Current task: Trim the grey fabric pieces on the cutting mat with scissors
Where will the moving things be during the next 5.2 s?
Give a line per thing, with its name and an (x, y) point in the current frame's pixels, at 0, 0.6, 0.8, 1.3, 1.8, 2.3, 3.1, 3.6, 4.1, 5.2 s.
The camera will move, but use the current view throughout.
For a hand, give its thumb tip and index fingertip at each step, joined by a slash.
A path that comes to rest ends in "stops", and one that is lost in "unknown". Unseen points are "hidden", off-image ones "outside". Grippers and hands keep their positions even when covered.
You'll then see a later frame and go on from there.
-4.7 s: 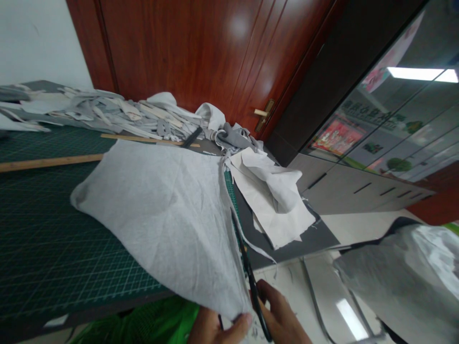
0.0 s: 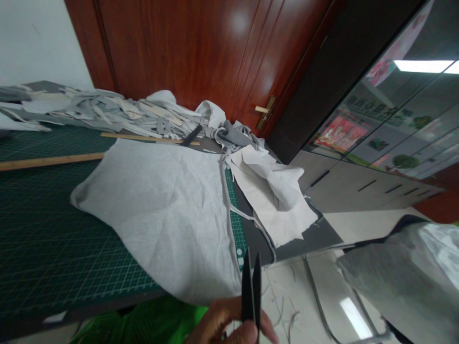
black tailor scissors: hidden hidden (255, 273) (255, 258) (253, 253) (250, 247) (244, 240) (243, 237) (243, 237) (248, 235)
large light grey fabric piece: (174, 210) (173, 209) (172, 207) (170, 203) stops
left hand: (256, 330)/outside (227, 304)/(234, 248) (226, 275)/(229, 239) (231, 282)/(238, 245) (225, 288)/(243, 250) (227, 285)/(241, 249) stops

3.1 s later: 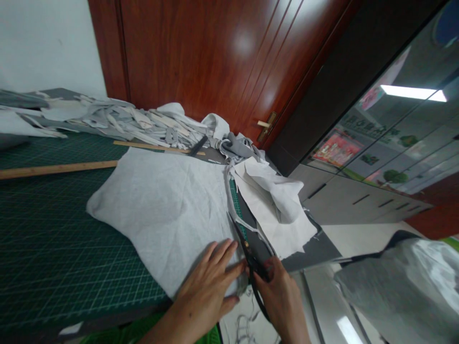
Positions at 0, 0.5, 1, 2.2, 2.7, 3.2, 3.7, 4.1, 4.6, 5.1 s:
black tailor scissors: (249, 251) (249, 248) (248, 248) (252, 247) (256, 252) (262, 251) (254, 249) (254, 249) (252, 247) (252, 241)
right hand: (255, 269)/(261, 270) (255, 265)/(261, 268) (254, 265)/(260, 270) (258, 265)/(261, 264) (259, 271)/(266, 276) (264, 271)/(269, 278) (260, 263)/(254, 281) (259, 262)/(253, 281) (258, 257)/(252, 279) (255, 250)/(250, 273)

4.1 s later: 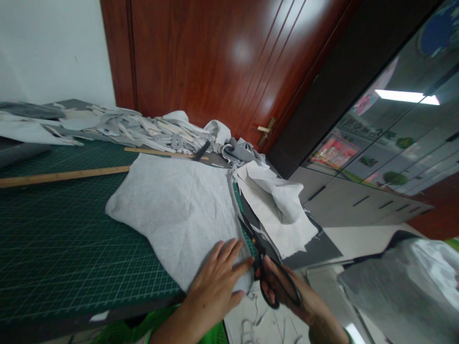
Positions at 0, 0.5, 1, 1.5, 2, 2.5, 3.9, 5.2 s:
black tailor scissors: (259, 247) (257, 245) (257, 239) (253, 236) (253, 240) (250, 240) stops
right hand: (265, 258)/(259, 276) (264, 253)/(258, 274) (261, 246)/(256, 268) (255, 244)/(255, 265) (253, 249)/(259, 268) (248, 247)/(258, 262) (253, 246)/(257, 253) (252, 245)/(254, 255)

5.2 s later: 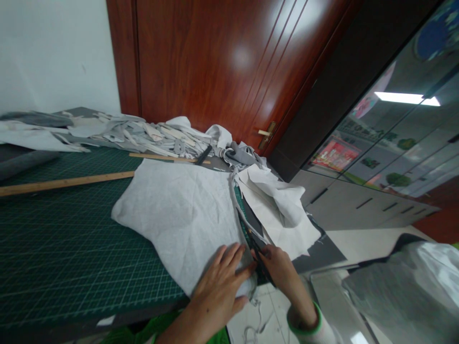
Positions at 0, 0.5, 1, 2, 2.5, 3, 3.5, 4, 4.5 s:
black tailor scissors: (252, 241) (250, 238) (250, 234) (258, 238) (255, 238) (255, 230) (265, 217) (240, 193) (240, 195)
large light grey fabric piece: (191, 222) (192, 223) (192, 223) (192, 223) (191, 226) (192, 228) stops
left hand: (239, 301)/(256, 264) (239, 299)/(255, 264) (238, 301)/(256, 264) (238, 300)/(255, 265) (236, 303)/(255, 265) (235, 303)/(255, 265) (235, 260)/(235, 226) (233, 209)/(233, 198) (237, 211)/(234, 195)
right hand: (255, 249)/(257, 260) (255, 251)/(259, 258) (255, 251)/(261, 252) (256, 246)/(263, 256) (254, 245)/(261, 253) (256, 240)/(260, 252) (255, 218)/(260, 218) (242, 207)/(248, 207) (246, 208)/(249, 209)

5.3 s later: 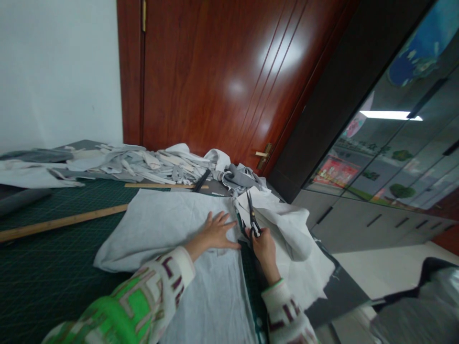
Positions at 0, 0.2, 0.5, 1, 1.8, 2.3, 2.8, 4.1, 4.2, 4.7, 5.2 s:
black tailor scissors: (253, 219) (242, 220) (242, 220) (242, 221) (267, 270) (265, 271) (264, 269) (254, 258) stops
right hand: (249, 230)/(257, 232) (242, 234)/(253, 232) (245, 232)/(253, 232) (250, 236)/(253, 234) (273, 275)/(267, 313) (267, 275)/(266, 310) (265, 274)/(265, 307) (253, 267)/(255, 291) stops

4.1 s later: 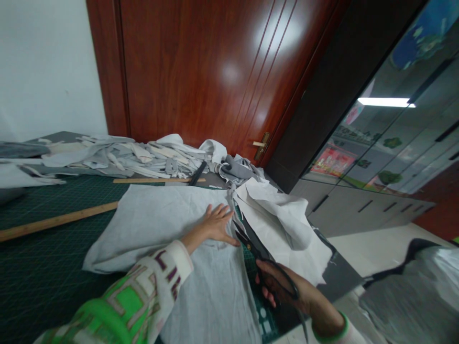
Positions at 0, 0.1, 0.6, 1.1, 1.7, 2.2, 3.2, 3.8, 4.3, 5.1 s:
black tailor scissors: (255, 251) (254, 251) (254, 252) (254, 252) (253, 247) (248, 243) (244, 241) (243, 239) stops
right hand: (254, 260)/(257, 284) (255, 259)/(257, 284) (255, 261)/(257, 286) (256, 262)/(257, 284) (252, 256)/(256, 280) (250, 251)/(252, 274) (247, 249)/(248, 269) (245, 243)/(248, 267) (242, 240)/(245, 262) (244, 241)/(246, 261)

